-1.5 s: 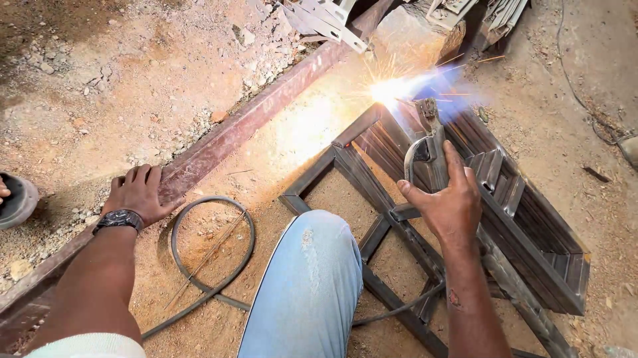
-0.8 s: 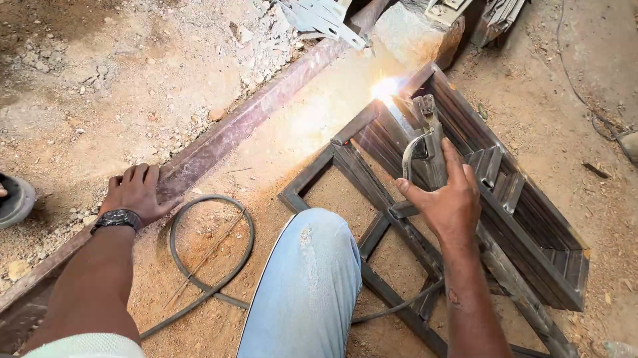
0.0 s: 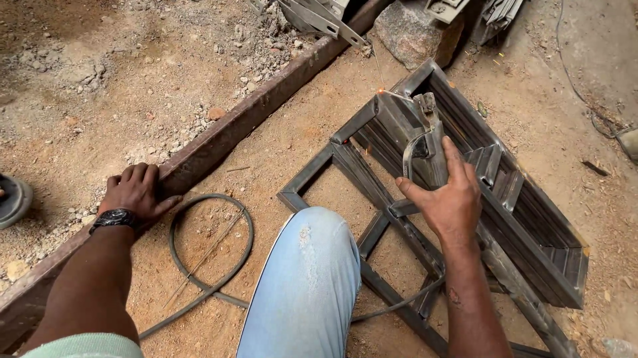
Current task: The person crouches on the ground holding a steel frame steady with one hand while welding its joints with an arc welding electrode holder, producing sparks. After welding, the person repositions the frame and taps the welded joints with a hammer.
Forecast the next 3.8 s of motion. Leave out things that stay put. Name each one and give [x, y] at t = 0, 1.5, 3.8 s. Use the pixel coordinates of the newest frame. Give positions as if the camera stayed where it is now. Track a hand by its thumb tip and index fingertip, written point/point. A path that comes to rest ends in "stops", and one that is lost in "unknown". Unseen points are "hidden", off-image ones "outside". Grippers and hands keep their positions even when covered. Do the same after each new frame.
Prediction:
welding electrode holder: [429, 134] [428, 136] outside
left hand: [179, 199]/[154, 168] [179, 199]/[154, 167] [341, 212]/[359, 167]
right hand: [398, 186]/[447, 140] [399, 188]/[445, 141] outside

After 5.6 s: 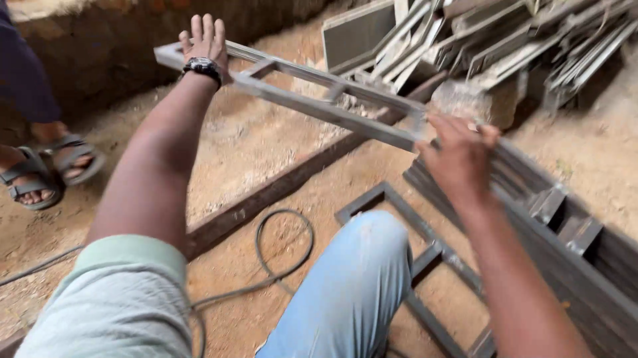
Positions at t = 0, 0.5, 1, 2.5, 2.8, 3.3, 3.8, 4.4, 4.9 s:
steel frame with crossbars: [319, 94] [408, 96] stops
steel frame with orange marks: [563, 214] [563, 214] [563, 214] [538, 256] [488, 271] [475, 270] [467, 279] [469, 268] [477, 269]
left hand: [226, 81]/[218, 23] [311, 159]/[319, 118] [484, 181]/[517, 152] [432, 210]/[441, 191] [396, 233]/[403, 213] [388, 235]/[398, 218] [383, 242]/[394, 224] [391, 241]/[402, 219] [387, 252]/[394, 235]
right hand: [425, 153]/[438, 121] outside outside [562, 356]/[588, 347] outside outside/[513, 357] [431, 248]/[446, 261] [428, 234]/[450, 242] outside

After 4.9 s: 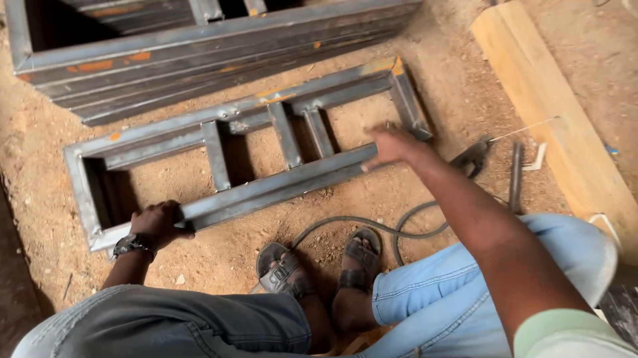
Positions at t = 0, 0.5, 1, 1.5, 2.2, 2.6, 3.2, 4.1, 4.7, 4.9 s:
steel frame with orange marks: [254, 147] [255, 154] [254, 158] [242, 157] [251, 164] [250, 166] [248, 167] [240, 166] [254, 164] [247, 163]
left hand: [194, 236]/[180, 215] [191, 231]/[180, 219] [185, 231]/[173, 219] [203, 225]/[195, 210] [110, 217]/[66, 213] [90, 235]/[74, 238] [95, 233]/[65, 239] [98, 231]/[76, 241] [104, 219]/[74, 219] [200, 188]/[162, 181]
right hand: [360, 167]/[363, 128] [375, 173]/[371, 156] [383, 174]/[376, 158] [373, 172]/[366, 159] [396, 142]/[415, 120] [406, 142]/[425, 144] [404, 140]/[422, 141] [401, 140]/[415, 135] [400, 135]/[423, 126] [328, 130]/[345, 111]

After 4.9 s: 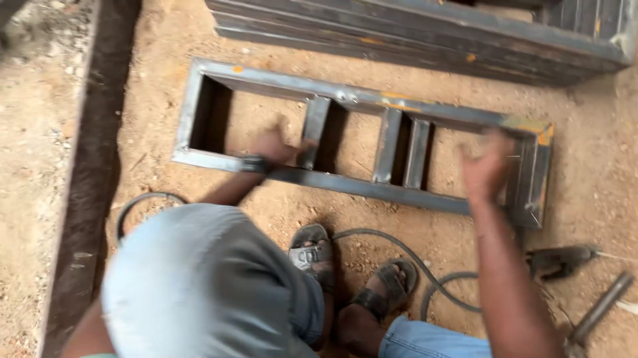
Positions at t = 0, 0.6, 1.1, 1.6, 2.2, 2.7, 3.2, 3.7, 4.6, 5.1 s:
steel frame with orange marks: [356, 141] [355, 135] [357, 134] [368, 136] [357, 136] stops
left hand: [305, 145]/[273, 121] [324, 149]/[305, 140] [325, 150]/[305, 136] [327, 149]/[302, 133] [322, 144]/[303, 138] [324, 142]/[303, 139] [325, 143]/[304, 138] [326, 144]/[306, 138] [327, 142]/[308, 138] [326, 141]/[302, 127]
right hand: [456, 148]/[487, 138] [373, 159]/[391, 158] [378, 157]/[392, 158] [383, 156]/[398, 158] [378, 159]/[393, 160] [380, 159]/[398, 155] [381, 161]/[394, 163] [381, 161]/[393, 158] [386, 153]/[395, 157] [380, 152]/[401, 137]

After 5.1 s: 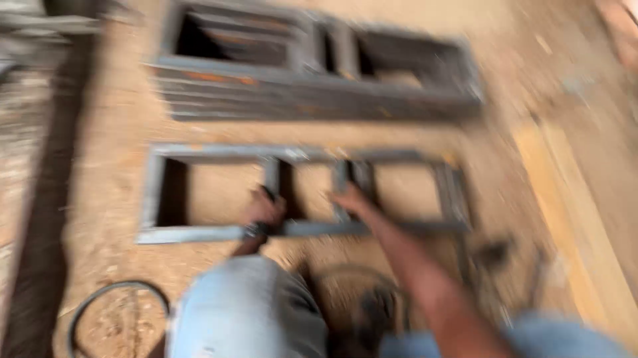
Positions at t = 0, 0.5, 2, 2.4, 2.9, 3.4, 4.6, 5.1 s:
metal-handled hammer: [536, 278] [536, 278] hidden [426, 190] [412, 196] [391, 195] [413, 194] [436, 192]
left hand: [280, 197]/[257, 188] [273, 201]/[255, 180] [353, 207]/[329, 205] stops
right hand: [330, 199]/[346, 184] outside unknown

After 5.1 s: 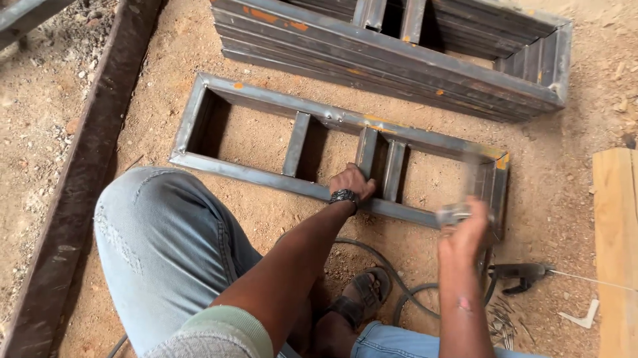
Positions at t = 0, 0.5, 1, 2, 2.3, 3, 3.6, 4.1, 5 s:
metal-handled hammer: [467, 189] [447, 194] [392, 224] [384, 230] [382, 224] [399, 184] [403, 181] [404, 186] [406, 185]
left hand: [371, 182]/[350, 176] [371, 184]/[349, 178] [361, 155]/[355, 174] [362, 166]/[354, 176] [360, 162]/[352, 174] [358, 151]/[353, 171] [358, 149]/[352, 169] [367, 172]/[353, 167] [368, 169]/[354, 169]
right hand: [462, 198]/[460, 196] [453, 199]/[451, 197] [402, 231]/[401, 221] [405, 237]/[401, 234] [397, 234]/[396, 225] [410, 186]/[410, 191] [423, 190]/[420, 191] [429, 195]/[422, 196] [426, 191]/[421, 190]

